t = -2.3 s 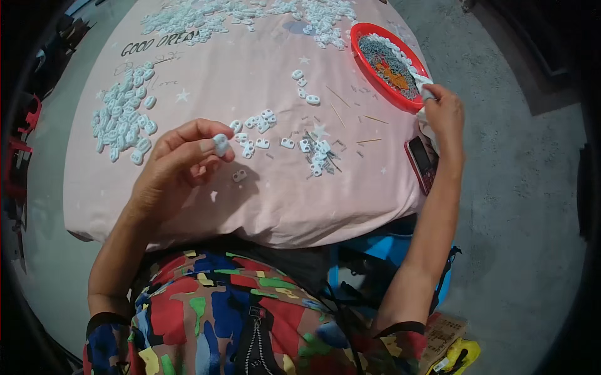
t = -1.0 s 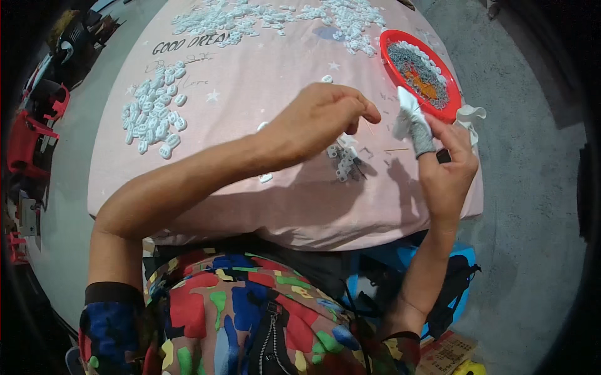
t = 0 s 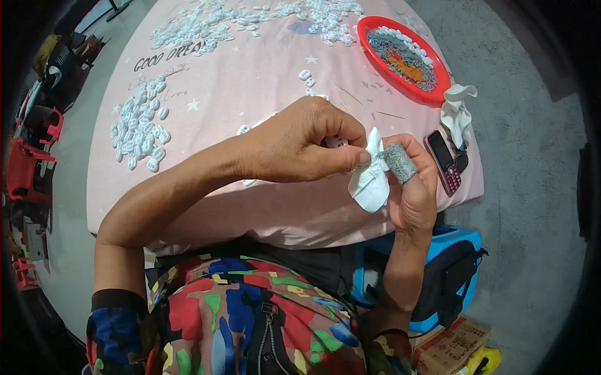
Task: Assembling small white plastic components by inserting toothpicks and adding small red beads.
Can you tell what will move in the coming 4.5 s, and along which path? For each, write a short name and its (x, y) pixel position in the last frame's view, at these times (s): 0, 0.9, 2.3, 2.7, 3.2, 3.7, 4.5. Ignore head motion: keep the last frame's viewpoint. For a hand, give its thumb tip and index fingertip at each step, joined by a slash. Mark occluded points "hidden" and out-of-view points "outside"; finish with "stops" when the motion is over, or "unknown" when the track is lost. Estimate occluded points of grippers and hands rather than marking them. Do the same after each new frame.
white plastic cord lock: (336, 142) (332, 166) (266, 145) (261, 157) (254, 171) (263, 179) (266, 179)
folded white tissue: (370, 176) (362, 199) (411, 76) stops
wooden toothpick: (347, 112) (347, 112) hidden hidden (297, 164) (272, 185) (270, 186)
left hand: (366, 163)/(351, 165) (355, 202)/(357, 195) (263, 147)/(280, 131) (255, 161)/(273, 145) (246, 180)/(261, 158) (254, 190)/(270, 168) (256, 189)/(269, 169)
right hand: (388, 151)/(384, 146) (382, 192)/(391, 181) (370, 110)/(366, 96) (360, 109)/(362, 103) (313, 182)/(304, 166) (297, 202)/(285, 184) (297, 194)/(285, 183)

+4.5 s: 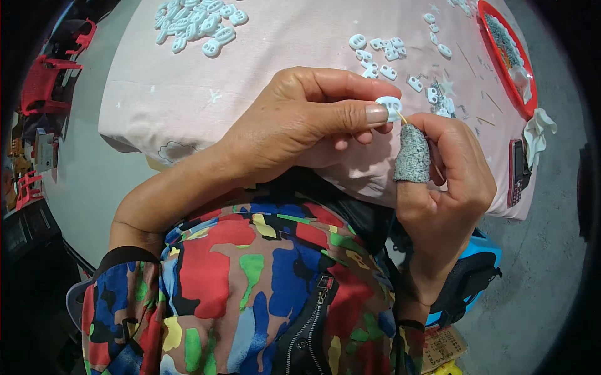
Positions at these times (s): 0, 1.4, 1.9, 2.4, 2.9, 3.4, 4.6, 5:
white plastic cord lock: (389, 108) (393, 107) (393, 112) (392, 115) (399, 109) (400, 120) (392, 129) (400, 120)
wooden toothpick: (404, 119) (407, 116) (402, 119) (398, 121) (403, 117) (407, 127) (408, 135) (418, 131)
left hand: (379, 116)/(389, 98) (389, 112)/(396, 95) (383, 121)/(392, 100) (382, 120)/(392, 102) (391, 118)/(400, 99) (397, 129)/(410, 110) (381, 135)/(396, 124) (392, 128)/(407, 104)
right hand: (422, 143)/(420, 124) (429, 149)/(424, 118) (422, 149)/(416, 124) (413, 144)/(413, 126) (422, 148)/(418, 123) (414, 145)/(423, 132) (414, 153)/(420, 139) (425, 160)/(436, 132)

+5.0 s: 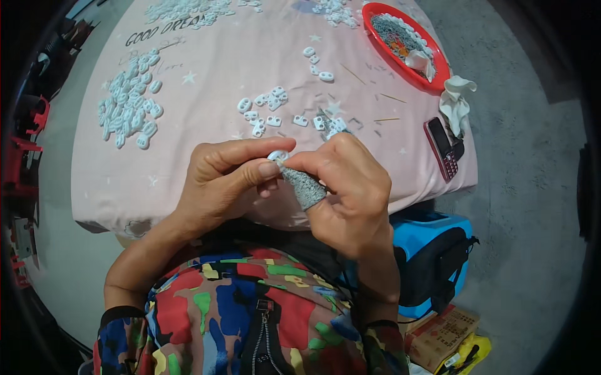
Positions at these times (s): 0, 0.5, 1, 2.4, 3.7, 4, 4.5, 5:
white plastic cord lock: (278, 158) (277, 136) (260, 137) hidden hidden hidden hidden hidden
folded white tissue: (420, 64) (420, 64) (420, 64) (378, 94) (370, 120) (370, 125) (398, 81) (409, 80)
wooden toothpick: (282, 165) hidden hidden (172, 88) stops
metal needle: hidden hidden hidden hidden (384, 140) (389, 147) (395, 154) (396, 172)
left hand: (270, 168)/(284, 143) (275, 141)/(287, 127) (258, 140)/(268, 127) (358, 89)/(353, 120) (388, 118)/(379, 128) (390, 124)/(384, 135) (403, 75)/(394, 88) (423, 62)/(401, 60)
right hand: (309, 181)/(299, 159) (424, 87)/(416, 63) (285, 29)/(270, 16) (391, 131)/(378, 95) (400, 150)/(409, 132) (386, 156)/(394, 141) (393, 168)/(396, 164) (393, 190)/(399, 182)

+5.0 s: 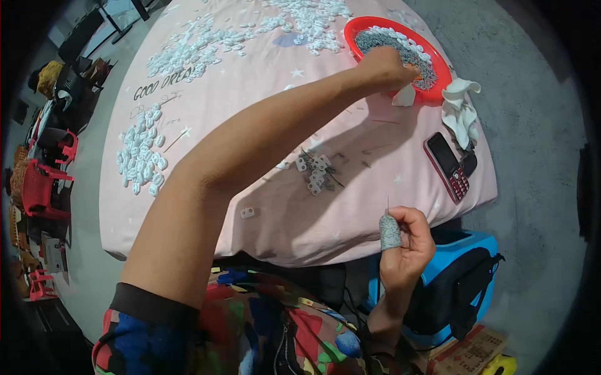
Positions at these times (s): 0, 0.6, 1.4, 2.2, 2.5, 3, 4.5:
white plastic cord lock: hidden (308, 189) (269, 219) (268, 206) (265, 207) (267, 207) (265, 199)
folded white tissue: (405, 95) (395, 94) (395, 94) (395, 94) (395, 94) (395, 94) (431, 69)
metal needle: (388, 202) (335, 196) (276, 221) (274, 208) (270, 210) (273, 208) hidden
left hand: (414, 72)/(393, 74) (303, 192)/(326, 174) (261, 235)/(277, 208) (261, 221)/(276, 193) (256, 216)/(279, 194) (257, 216)/(279, 191) (259, 208)/(273, 188)
right hand: (387, 222)/(391, 213) (347, 226)/(343, 209) (298, 244)/(283, 225) (292, 225)/(280, 209) (287, 222)/(274, 209) (286, 224)/(276, 211) (440, 90)/(440, 81)

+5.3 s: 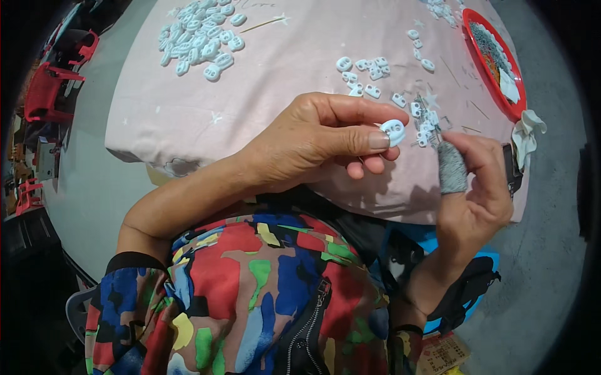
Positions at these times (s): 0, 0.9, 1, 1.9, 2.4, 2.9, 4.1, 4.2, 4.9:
metal needle: (438, 134) (392, 139) (389, 136) (392, 137) (394, 132) stops
right hand: (449, 154)/(452, 135) (411, 165)/(406, 142) (410, 164)/(404, 140) (417, 175)/(409, 143) (422, 176)/(411, 139) (422, 171)/(413, 139) (418, 161)/(409, 137) stops

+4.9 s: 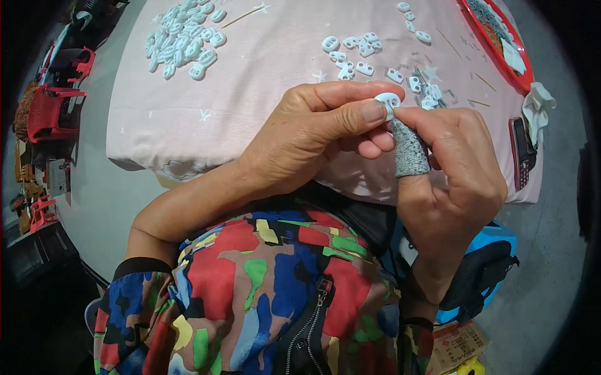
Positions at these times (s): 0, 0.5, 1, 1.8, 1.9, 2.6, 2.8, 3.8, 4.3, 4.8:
metal needle: (392, 108) (397, 103) (390, 103) (413, 106) (414, 110) (406, 116) (400, 116) (395, 112) stops
left hand: (375, 104)/(394, 92) (379, 100)/(396, 85) (374, 102)/(391, 89) (368, 82)/(399, 88) (369, 83)/(397, 89) (374, 101)/(400, 103) (376, 102)/(398, 104) (377, 104)/(394, 94) (381, 113)/(393, 92) (377, 116)/(393, 96)
right hand: (426, 140)/(409, 112) (430, 145)/(415, 110) (423, 134)/(411, 109) (443, 156)/(434, 113) (443, 160)/(434, 115) (436, 158)/(426, 118) (434, 153)/(422, 119) (425, 143)/(416, 120) (425, 140)/(415, 117) (422, 137)/(414, 115)

